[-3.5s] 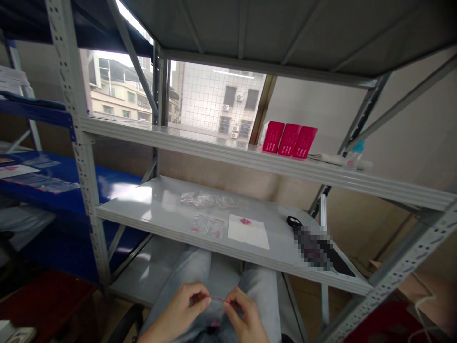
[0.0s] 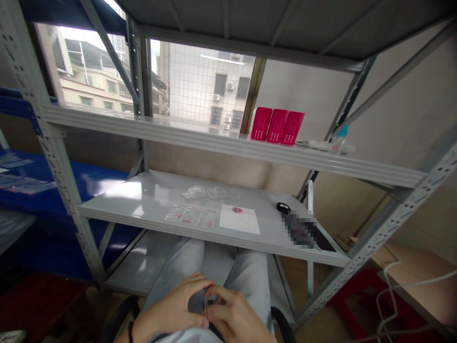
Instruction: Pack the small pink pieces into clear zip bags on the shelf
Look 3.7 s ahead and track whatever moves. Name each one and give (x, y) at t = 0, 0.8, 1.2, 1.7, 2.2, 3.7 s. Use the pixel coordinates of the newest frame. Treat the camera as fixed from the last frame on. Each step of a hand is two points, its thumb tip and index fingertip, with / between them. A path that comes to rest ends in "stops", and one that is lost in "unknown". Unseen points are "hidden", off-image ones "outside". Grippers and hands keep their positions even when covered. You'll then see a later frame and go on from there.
clear zip bag: (208, 301) (220, 203) (219, 205) (220, 205) (219, 204) (218, 201)
bunch of small pink pieces: (237, 210) (237, 210) (237, 210) (237, 210) (237, 210) (223, 196)
left hand: (207, 335)/(217, 290) (223, 202)/(223, 198) (224, 205)/(223, 202) (225, 206)/(225, 204) (223, 203)/(224, 202) (221, 202)/(224, 199)
right hand: (208, 321)/(205, 327) (239, 209)/(235, 211) (236, 210)/(234, 212) (232, 197)/(229, 198) (240, 211)/(238, 213) (227, 198)/(221, 196)

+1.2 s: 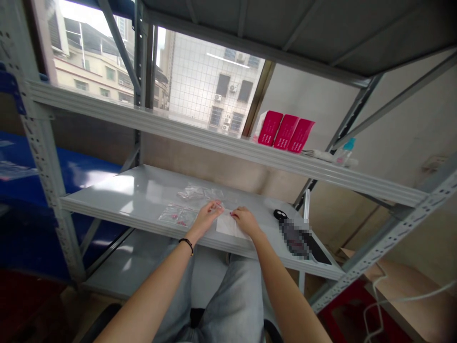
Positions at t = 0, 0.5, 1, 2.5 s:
bunch of small pink pieces: (232, 214) (232, 214) (235, 214) (223, 200)
right hand: (234, 215)/(231, 216) (231, 201)/(228, 201) (238, 216)/(236, 218) (227, 202)/(220, 200)

